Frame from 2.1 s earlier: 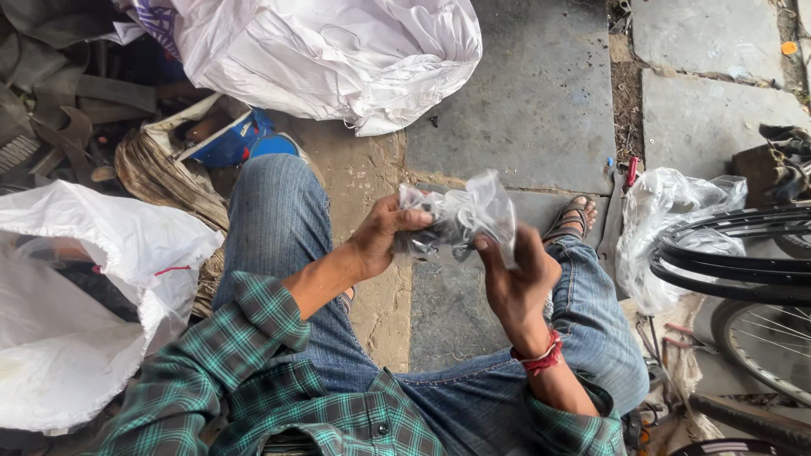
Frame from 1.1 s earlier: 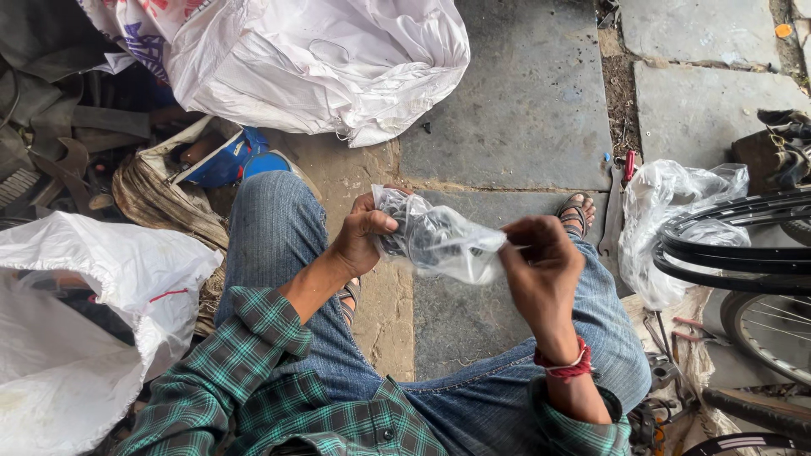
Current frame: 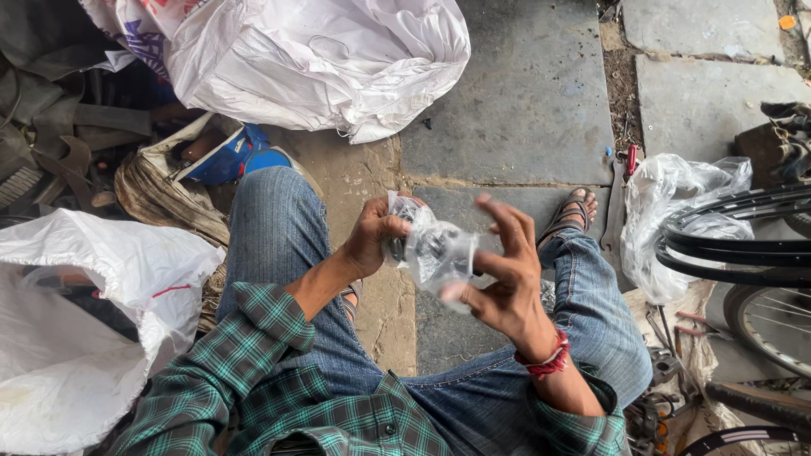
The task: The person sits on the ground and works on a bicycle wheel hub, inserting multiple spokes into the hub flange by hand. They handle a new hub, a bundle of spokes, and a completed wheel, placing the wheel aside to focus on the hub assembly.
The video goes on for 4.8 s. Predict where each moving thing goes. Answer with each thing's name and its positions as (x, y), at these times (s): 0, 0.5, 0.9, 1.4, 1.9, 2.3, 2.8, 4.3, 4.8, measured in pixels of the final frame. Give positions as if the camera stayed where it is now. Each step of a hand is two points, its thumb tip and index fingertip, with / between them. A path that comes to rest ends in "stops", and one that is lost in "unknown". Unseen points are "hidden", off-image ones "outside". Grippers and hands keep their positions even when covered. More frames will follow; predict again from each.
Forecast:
black bicycle wheel hub: (431, 244) (434, 238) (432, 240) (472, 243) (524, 231) (498, 237) (454, 255) hidden (386, 150)
small clear plastic hub bag: (433, 250) (436, 239) (431, 242) (401, 199) (394, 154) (491, 140) stops
left hand: (406, 227)/(422, 210) (409, 232)/(423, 213) (409, 227)/(425, 216) (349, 144)/(351, 151) (383, 145)/(382, 147) (466, 171)/(483, 171) (437, 278)/(468, 230) unknown
right hand: (435, 293)/(451, 251) (437, 285)/(454, 233) (427, 284)/(452, 231) (472, 272)/(507, 226) (512, 256)/(552, 223) (488, 271)/(545, 218) (459, 290)/(493, 208) (560, 423)/(565, 424) (535, 397)/(540, 413)

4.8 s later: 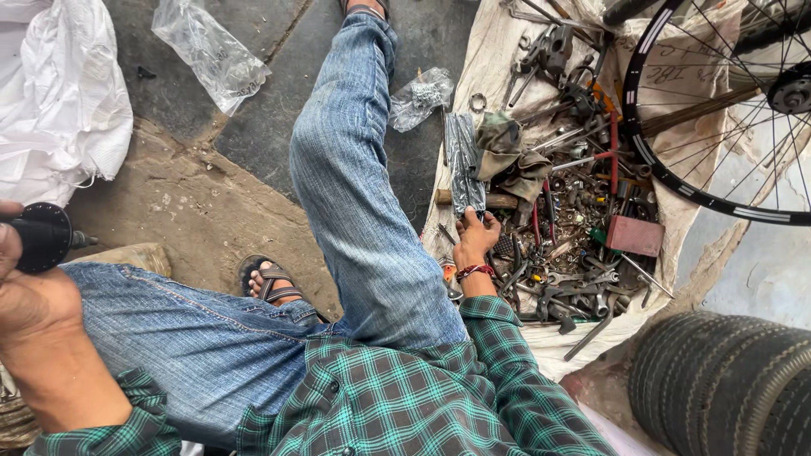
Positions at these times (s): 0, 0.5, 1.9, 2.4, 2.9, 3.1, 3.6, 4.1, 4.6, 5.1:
black bicycle wheel hub: (34, 238) hidden outside outside outside outside outside (133, 239) (168, 229) (174, 229)
pair of black spokes: hidden hidden (503, 205) (488, 247) (497, 242) (476, 197) (461, 201) (357, 212) (138, 130) (117, 118)
right hand: (470, 205)/(486, 209) (471, 215)/(479, 217) (630, 220)/(625, 220) (578, 273)/(582, 260) (596, 262)/(604, 257) (557, 201)/(569, 199) (492, 199)/(501, 202) (375, 172)/(372, 168) (118, 198)/(148, 194) (129, 195)/(135, 183)

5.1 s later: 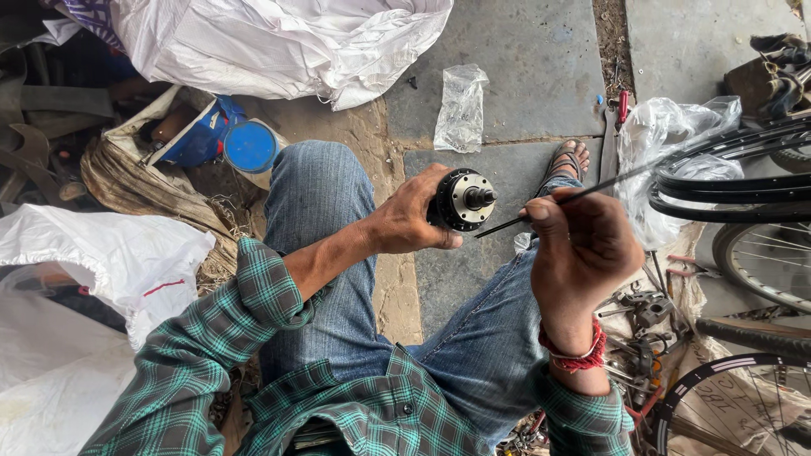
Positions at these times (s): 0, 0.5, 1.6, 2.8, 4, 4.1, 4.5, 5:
black bicycle wheel hub: (464, 200) (465, 197) (458, 194) (457, 198) (455, 193) (456, 193) (431, 186) (441, 181)
pair of black spokes: (621, 180) (620, 177) (424, 241) (471, 220) hidden hidden hidden (465, 223)
left hand: (462, 245)/(474, 189) (464, 245)/(473, 189) (445, 227)/(462, 192) (447, 229)/(462, 193) (446, 224)/(465, 173) (445, 226)/(466, 174) (419, 221)/(447, 176) (421, 215)/(450, 182)
right hand: (546, 198)/(563, 200) (546, 191)/(564, 188) (513, 235)/(518, 225) (495, 225)/(512, 188) (466, 254)/(471, 226) (478, 254)/(484, 229) (664, 337)/(668, 333) (516, 330)/(551, 358)

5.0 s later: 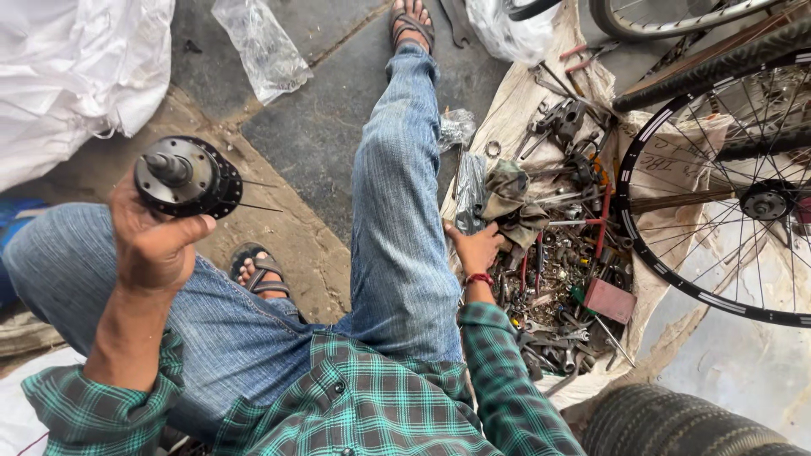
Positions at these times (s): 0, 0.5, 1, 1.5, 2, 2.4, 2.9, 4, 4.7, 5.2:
pair of black spokes: (253, 196) (256, 195) (251, 197) (261, 180) (266, 180) (258, 184) stops
plastic packet of spokes: (470, 193) (463, 186) (489, 194) (477, 213) (480, 251) stops
dirty olive rag: (509, 198) (509, 198) (509, 198) (509, 198) (509, 198) (504, 173) (561, 181) (561, 192) stops
bunch of black spokes: hidden hidden hidden hidden hidden hidden hidden (485, 193) (490, 177) (533, 91)
right hand: (449, 227)/(494, 226) (443, 225)/(476, 219) (521, 229)/(516, 217) (484, 172)/(501, 182) (483, 210)/(477, 211) (508, 205)/(503, 187) (563, 194)/(591, 182) (485, 169)/(482, 164) (481, 167)/(481, 172) (543, 55)/(538, 62)

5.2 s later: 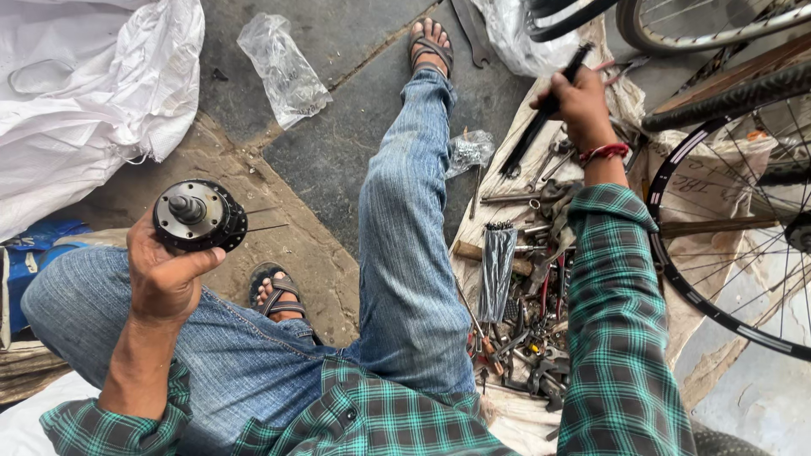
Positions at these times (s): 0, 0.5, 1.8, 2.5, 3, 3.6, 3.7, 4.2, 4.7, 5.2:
black bicycle wheel hub: (198, 217) (195, 216) (200, 216) (203, 227) (192, 237) (205, 233) (205, 233) (204, 233) (201, 235) (184, 239)
pair of black spokes: (264, 220) (267, 222) (270, 230) (261, 239) (245, 263) (227, 276) (228, 277) (223, 278) (225, 276) (211, 279)
bunch of black spokes: (545, 111) (460, 185) (499, 254) (559, 268) (484, 229) (297, 159) (286, 181) (270, 209) (268, 239) (279, 178)
left hand: (211, 259)/(210, 211) (206, 258)/(205, 203) (211, 258)/(212, 208) (218, 268)/(208, 212) (201, 279)/(209, 217) (216, 275)/(201, 211) (219, 271)/(203, 213) (218, 274)/(205, 221) (217, 273)/(202, 226) (197, 284)/(192, 227)
right hand: (554, 75)/(550, 82) (454, 180)/(455, 177) (504, 265)/(510, 260) (587, 248)/(584, 241) (420, 225)/(423, 222) (256, 229)/(245, 218) (243, 236)/(231, 227) (227, 250)/(219, 245) (227, 270)/(219, 267) (250, 233)/(242, 224)

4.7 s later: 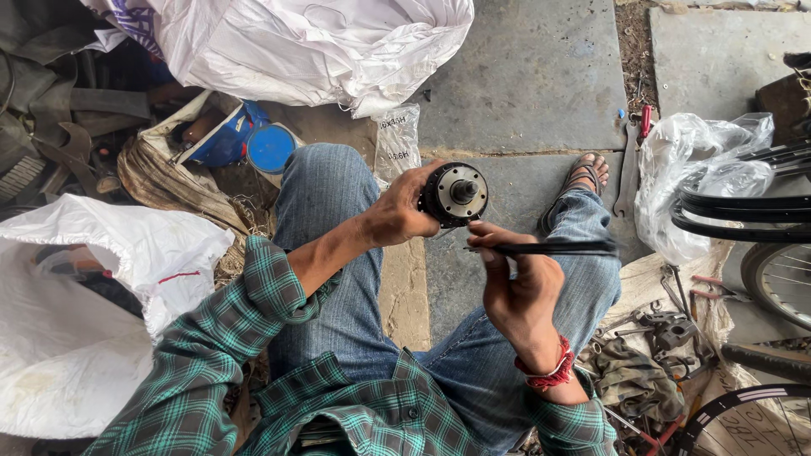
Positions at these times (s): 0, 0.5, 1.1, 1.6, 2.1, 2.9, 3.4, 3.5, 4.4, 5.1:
black bicycle wheel hub: (455, 194) (452, 191) (451, 191) (450, 192) (451, 192) (450, 192) (450, 193) (451, 194) (450, 192) (429, 163)
pair of black spokes: (444, 233) (442, 230) (436, 234) (430, 235) (431, 235) (429, 236) (429, 236) (428, 237) (424, 239) (429, 212)
bunch of black spokes: (547, 248) (571, 210) (579, 218) (585, 221) (595, 234) (581, 218) (573, 222) (571, 222) (550, 200) (576, 235)
left hand: (440, 227)/(460, 188) (433, 226)/(462, 187) (425, 227)/(460, 190) (421, 228)/(462, 186) (421, 229)/(463, 185) (420, 230)/(464, 183) (421, 229)/(462, 188) (422, 229)/(463, 189) (421, 230)/(463, 187) (412, 205)/(439, 167)
right hand: (488, 241)/(490, 237) (505, 225)/(508, 216) (497, 217)/(502, 208) (499, 219)/(504, 209) (504, 221)/(512, 211) (496, 216)/(501, 209) (490, 215)/(495, 208) (489, 216)/(494, 208) (482, 217)/(485, 210) (509, 232)/(515, 224)

